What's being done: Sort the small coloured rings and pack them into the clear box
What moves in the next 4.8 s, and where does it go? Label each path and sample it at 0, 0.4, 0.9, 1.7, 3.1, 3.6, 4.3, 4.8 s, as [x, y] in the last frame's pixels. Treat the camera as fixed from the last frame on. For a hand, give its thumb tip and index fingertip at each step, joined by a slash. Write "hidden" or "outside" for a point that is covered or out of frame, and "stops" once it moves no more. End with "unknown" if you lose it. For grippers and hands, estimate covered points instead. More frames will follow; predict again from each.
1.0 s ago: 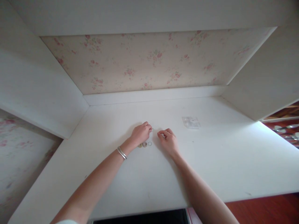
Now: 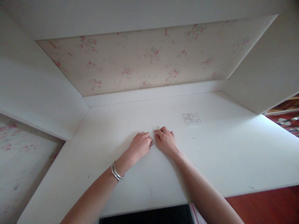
clear compartment box: [192, 119] [192, 119] [192, 119] [192, 119] [191, 119] [130, 139] [129, 142] [128, 143]
clear box lid: [192, 118] [192, 118] [192, 118] [192, 118] [191, 118] [131, 137] [130, 140] [130, 141]
small green ring: [153, 128] [154, 128] [155, 132] [148, 143] hidden hidden hidden hidden
left hand: [152, 142]/[150, 145] [152, 143]/[150, 146] [130, 135]/[131, 137] [126, 136]/[129, 137] [125, 136]/[127, 137] [135, 147]/[125, 129] [134, 151]/[127, 134] [134, 153]/[127, 135]
right hand: [156, 134]/[155, 132] [156, 135]/[154, 127] [156, 133]/[155, 135] [150, 143]/[150, 144] [181, 118]/[189, 114] [130, 136]/[135, 128] [129, 142]/[134, 135] [130, 143]/[133, 137]

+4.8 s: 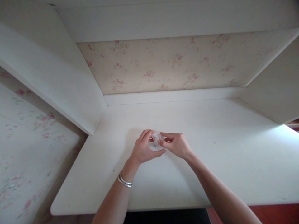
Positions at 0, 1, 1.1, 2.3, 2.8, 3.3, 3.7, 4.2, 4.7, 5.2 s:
clear compartment box: [156, 141] [159, 140] [161, 141] [151, 134] [159, 128] stops
clear box lid: [157, 139] [160, 139] [162, 139] [186, 121] [195, 126] stops
small blue ring: hidden hidden hidden hidden hidden hidden hidden [158, 141] [154, 130] [157, 124]
left hand: [164, 151]/[156, 133] [157, 144]/[153, 128] [157, 144]/[156, 129] [155, 141]/[148, 125] [163, 133]/[157, 119] [162, 135]/[156, 122] [158, 144]/[159, 143] [158, 143]/[159, 144] [155, 131]/[155, 131] [156, 124]/[157, 125]
right hand: [160, 141]/[159, 136] [166, 150]/[162, 133] [167, 149]/[161, 133] [193, 120]/[187, 124] [205, 124]/[200, 128] [207, 129]/[204, 131] [202, 129]/[199, 129] [186, 133]/[183, 134] stops

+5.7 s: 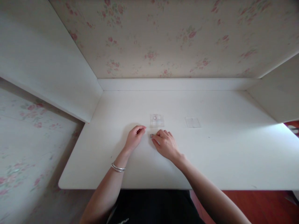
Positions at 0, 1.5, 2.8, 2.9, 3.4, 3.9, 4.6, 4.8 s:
small blue ring: [151, 136] [157, 117] hidden hidden hidden hidden hidden hidden
small blue ring: hidden [152, 135] [156, 117] [156, 117] hidden hidden hidden hidden
small blue ring: hidden hidden hidden hidden hidden [152, 135] [156, 118] [155, 118]
left hand: [145, 129]/[146, 128] [151, 138]/[153, 137] [155, 116]/[155, 116] [154, 116]/[154, 116] [145, 128]/[145, 127] [145, 129]/[146, 128] [151, 139]/[153, 138] [151, 138]/[152, 140]
right hand: [154, 139]/[152, 138] [158, 117]/[156, 118] [177, 130]/[173, 129] [177, 129]/[173, 129] [158, 140]/[156, 139] [154, 137]/[153, 139] [158, 118]/[157, 119] [156, 117]/[154, 118]

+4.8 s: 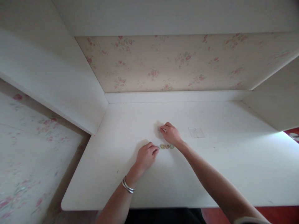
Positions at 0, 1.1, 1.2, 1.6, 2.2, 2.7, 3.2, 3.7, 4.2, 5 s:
small blue ring: hidden [157, 148] [157, 147] [159, 140] [160, 127] hidden hidden hidden hidden hidden
small blue ring: hidden [158, 149] [158, 149] [158, 149] [158, 149] [158, 149] [157, 150] [162, 130] hidden hidden
left hand: [157, 150]/[159, 152] [158, 147]/[158, 149] [158, 146]/[157, 149] [159, 139]/[158, 141] [159, 125]/[159, 127] [151, 139]/[151, 139] [152, 142]/[153, 144] [153, 143]/[154, 145] [153, 145]/[155, 147] [165, 149]/[166, 148]
right hand: [161, 128]/[160, 129] [178, 142]/[175, 142] [178, 142]/[175, 142] [179, 142]/[175, 142] [180, 140]/[176, 141] [168, 152]/[164, 152] [160, 151]/[159, 154] [164, 131]/[163, 132] [169, 131]/[168, 132] [181, 139]/[178, 140]

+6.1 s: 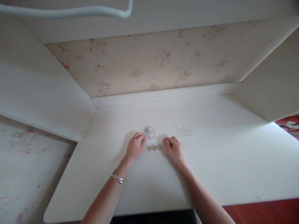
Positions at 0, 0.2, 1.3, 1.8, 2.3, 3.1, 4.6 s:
left hand: [146, 138]/[149, 136] [143, 143]/[146, 142] [147, 155]/[151, 152] [148, 155]/[150, 156] [146, 148]/[147, 150] [142, 139]/[143, 139] [146, 151]/[148, 150]
right hand: [165, 140]/[163, 141] [160, 145]/[157, 144] [149, 140]/[148, 140] [153, 137]/[152, 137] [153, 154]/[150, 152] [152, 155]/[150, 154] [159, 142]/[157, 141]

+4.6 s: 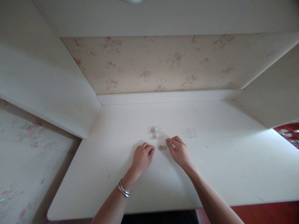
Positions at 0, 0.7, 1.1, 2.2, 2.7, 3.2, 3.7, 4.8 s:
small yellow ring: [154, 148] [156, 136] hidden hidden hidden hidden hidden hidden
small pink ring: hidden hidden hidden hidden [160, 148] [162, 147] [161, 135] hidden
small pink ring: hidden hidden hidden hidden hidden hidden [161, 147] [160, 135]
left hand: [153, 150]/[155, 150] [154, 136]/[154, 137] [153, 143]/[154, 144] [155, 149]/[156, 150] [158, 150]/[160, 149] [162, 149]/[164, 148] [160, 137]/[162, 135] [160, 152]/[161, 152]
right hand: [168, 141]/[165, 141] [170, 148]/[166, 147] [165, 151]/[161, 148] [162, 137]/[159, 136] [170, 143]/[166, 142] [171, 142]/[168, 142] [164, 151]/[161, 148] [163, 136]/[160, 135]

